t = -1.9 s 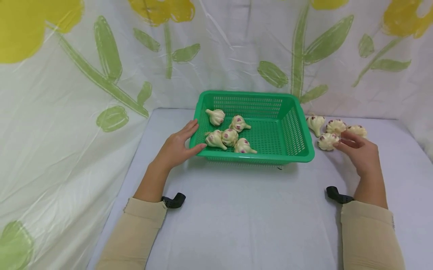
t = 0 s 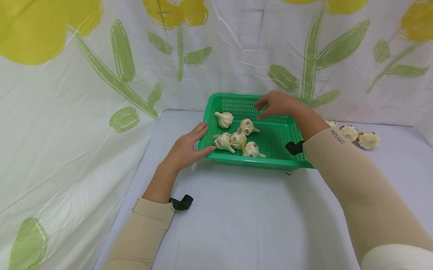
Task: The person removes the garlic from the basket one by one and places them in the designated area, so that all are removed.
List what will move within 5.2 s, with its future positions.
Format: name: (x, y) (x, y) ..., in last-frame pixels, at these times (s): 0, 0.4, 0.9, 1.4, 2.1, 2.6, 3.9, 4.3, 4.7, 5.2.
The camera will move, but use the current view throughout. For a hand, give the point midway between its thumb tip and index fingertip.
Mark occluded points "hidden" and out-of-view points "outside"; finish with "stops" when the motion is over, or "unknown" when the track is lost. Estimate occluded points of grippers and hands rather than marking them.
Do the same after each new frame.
white garlic bulb with purple marks: (247, 127) (247, 127) (247, 127) (246, 127) (245, 129) (245, 128) (247, 116) (261, 115) (271, 113) (302, 102)
right hand: (254, 112) (247, 120) (243, 121) (243, 128) (243, 128) (241, 127) (246, 114) (258, 112) (267, 112) (299, 99)

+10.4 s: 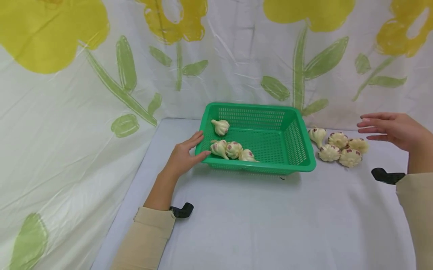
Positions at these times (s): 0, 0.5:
right hand: (358, 120) (312, 100)

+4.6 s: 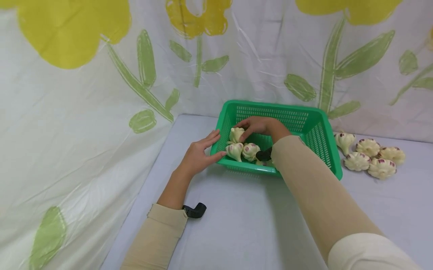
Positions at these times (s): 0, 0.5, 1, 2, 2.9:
white garlic bulb: (237, 135) (237, 133) (244, 129) (274, 115) (352, 118)
right hand: (234, 135) (234, 132) (241, 128) (271, 113) (353, 117)

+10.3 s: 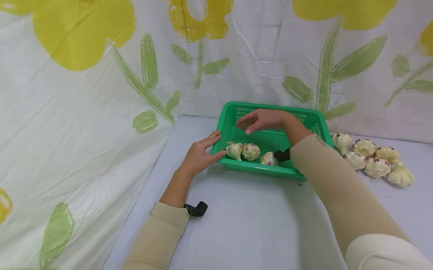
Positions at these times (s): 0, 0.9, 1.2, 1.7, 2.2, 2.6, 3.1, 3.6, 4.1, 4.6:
white garlic bulb with purple marks: (251, 152) (251, 152) (251, 152) (250, 151) (251, 149) (251, 148) (249, 142) (252, 136) (264, 127) (286, 121)
right hand: (239, 128) (244, 146) (244, 150) (245, 151) (245, 149) (245, 147) (245, 141) (248, 135) (260, 126) (282, 120)

